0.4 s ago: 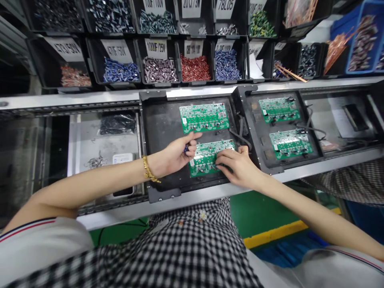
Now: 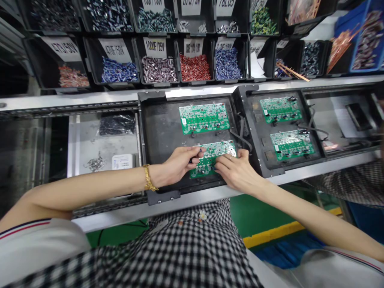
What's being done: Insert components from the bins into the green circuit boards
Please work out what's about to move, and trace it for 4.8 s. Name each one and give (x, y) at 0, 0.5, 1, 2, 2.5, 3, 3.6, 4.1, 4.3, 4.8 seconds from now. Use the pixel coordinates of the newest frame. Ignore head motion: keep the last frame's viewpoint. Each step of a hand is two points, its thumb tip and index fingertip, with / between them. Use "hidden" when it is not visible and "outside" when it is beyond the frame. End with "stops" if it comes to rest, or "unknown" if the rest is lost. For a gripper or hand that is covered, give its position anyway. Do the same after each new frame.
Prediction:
handful of purple-brown capacitors: hidden hidden (162, 61) (208, 157) (212, 163) (213, 160) (217, 158) (217, 157) (214, 153) (208, 120)
left hand: (202, 149)/(206, 152) (169, 97)/(168, 100) (167, 65)/(166, 60) (218, 144)/(222, 153) (220, 153)/(228, 157) (223, 154)/(225, 158) (223, 155)/(230, 155) (230, 145)/(221, 158) (221, 140)/(219, 152) (212, 112)/(216, 114)
right hand: (220, 166)/(220, 170) (222, 147)/(223, 149) (230, 156)/(228, 157) (231, 163)/(231, 166) (231, 144)/(230, 145) (229, 143)/(229, 145) (234, 144)/(231, 145) (232, 142)/(230, 146) (226, 145)/(227, 145) (221, 102)/(219, 106)

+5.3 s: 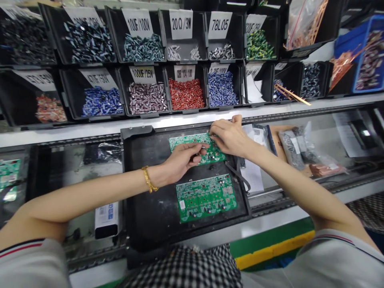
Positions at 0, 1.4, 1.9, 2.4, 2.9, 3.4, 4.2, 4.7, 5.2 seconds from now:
handful of small black capacitors: hidden hidden hidden (100, 58) (206, 137) (202, 146) (201, 151) (212, 178) (211, 193)
right hand: (214, 135)/(212, 137) (214, 136)/(214, 136) (218, 87)/(222, 94) (220, 81)/(218, 89) (213, 131)/(209, 131) (220, 132)/(217, 134) (218, 132)/(215, 136) (232, 171)/(227, 172) (231, 176)/(227, 181)

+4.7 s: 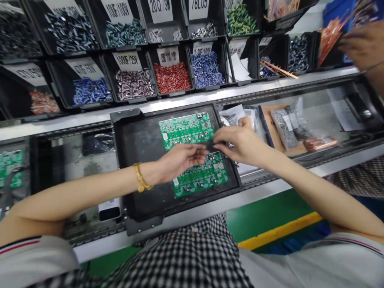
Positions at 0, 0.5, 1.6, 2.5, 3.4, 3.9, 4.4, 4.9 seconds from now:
handful of small black capacitors: (199, 152) (199, 166) (200, 168) hidden hidden hidden hidden hidden
handful of dark teal capacitors: hidden hidden hidden hidden hidden (184, 131) (184, 138) (182, 139)
left hand: (200, 146)/(208, 148) (208, 159)/(211, 161) (207, 161)/(211, 167) (111, 47)/(97, 26) unknown
right hand: (218, 143)/(214, 146) (220, 150)/(216, 157) (221, 148)/(216, 154) (211, 110)/(208, 113) (204, 108)/(204, 111) (201, 106)/(202, 112) (193, 124)/(194, 128) (208, 114)/(206, 115)

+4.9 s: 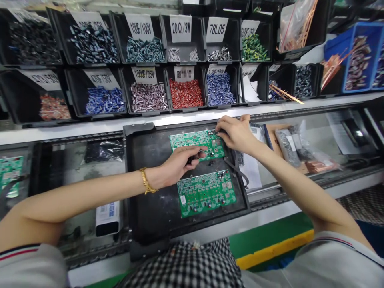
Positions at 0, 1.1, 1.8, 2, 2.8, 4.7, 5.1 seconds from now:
handful of dark teal capacitors: (194, 158) (165, 184) (195, 197) (201, 199) (199, 194) hidden hidden
handful of small dark components: hidden hidden hidden hidden hidden (162, 67) (192, 152)
left hand: (202, 148)/(207, 152) (171, 172)/(177, 174) (206, 190)/(212, 194) (212, 190)/(217, 194) (208, 180)/(211, 194) (164, 56)/(169, 53) (198, 142)/(204, 143)
right hand: (219, 132)/(217, 133) (175, 154)/(179, 153) (230, 178)/(229, 177) (232, 178)/(232, 178) (228, 179)/(228, 177) (189, 205)/(187, 209) (210, 163)/(207, 165)

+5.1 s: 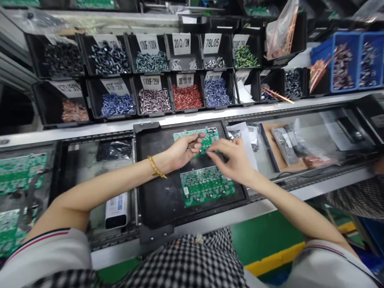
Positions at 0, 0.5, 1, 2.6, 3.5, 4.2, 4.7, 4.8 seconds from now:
black tray with two green circuit boards: (190, 172) (190, 172) (190, 172) (187, 169) (272, 150) stops
black tray with two green circuit boards: (23, 196) (23, 196) (23, 196) (59, 199) (185, 172) (188, 171) stops
handful of small dark components: (194, 146) (202, 146) (201, 151) hidden (140, 174) (201, 155) (195, 152) (195, 151)
left hand: (198, 137)/(204, 136) (205, 141)/(212, 139) (207, 144)/(213, 142) (109, 215)/(99, 230) (141, 167)/(146, 163) (206, 141)/(207, 151) (200, 140)/(205, 147) (201, 139)/(207, 146)
right hand: (209, 153)/(207, 155) (220, 132)/(216, 133) (221, 129)/(220, 132) (233, 167)/(232, 169) (217, 159)/(207, 142) (207, 146)/(205, 148) (219, 129)/(218, 132) (219, 129)/(218, 132)

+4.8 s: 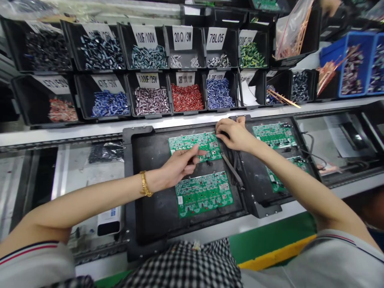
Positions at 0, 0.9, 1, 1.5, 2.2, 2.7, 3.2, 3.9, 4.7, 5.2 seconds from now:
handful of blue capacitors: hidden hidden (121, 106) (74, 70) (188, 192) (175, 189) (178, 181) (181, 185) (182, 186) (186, 184)
right hand: (220, 135)/(219, 138) (234, 177)/(231, 179) (234, 178)/(231, 181) (233, 177)/(230, 181) (194, 184)/(194, 183) (183, 157)/(186, 159) (183, 158)/(185, 159) (196, 162)/(195, 163) (200, 156)/(199, 158) (195, 168)/(195, 167)

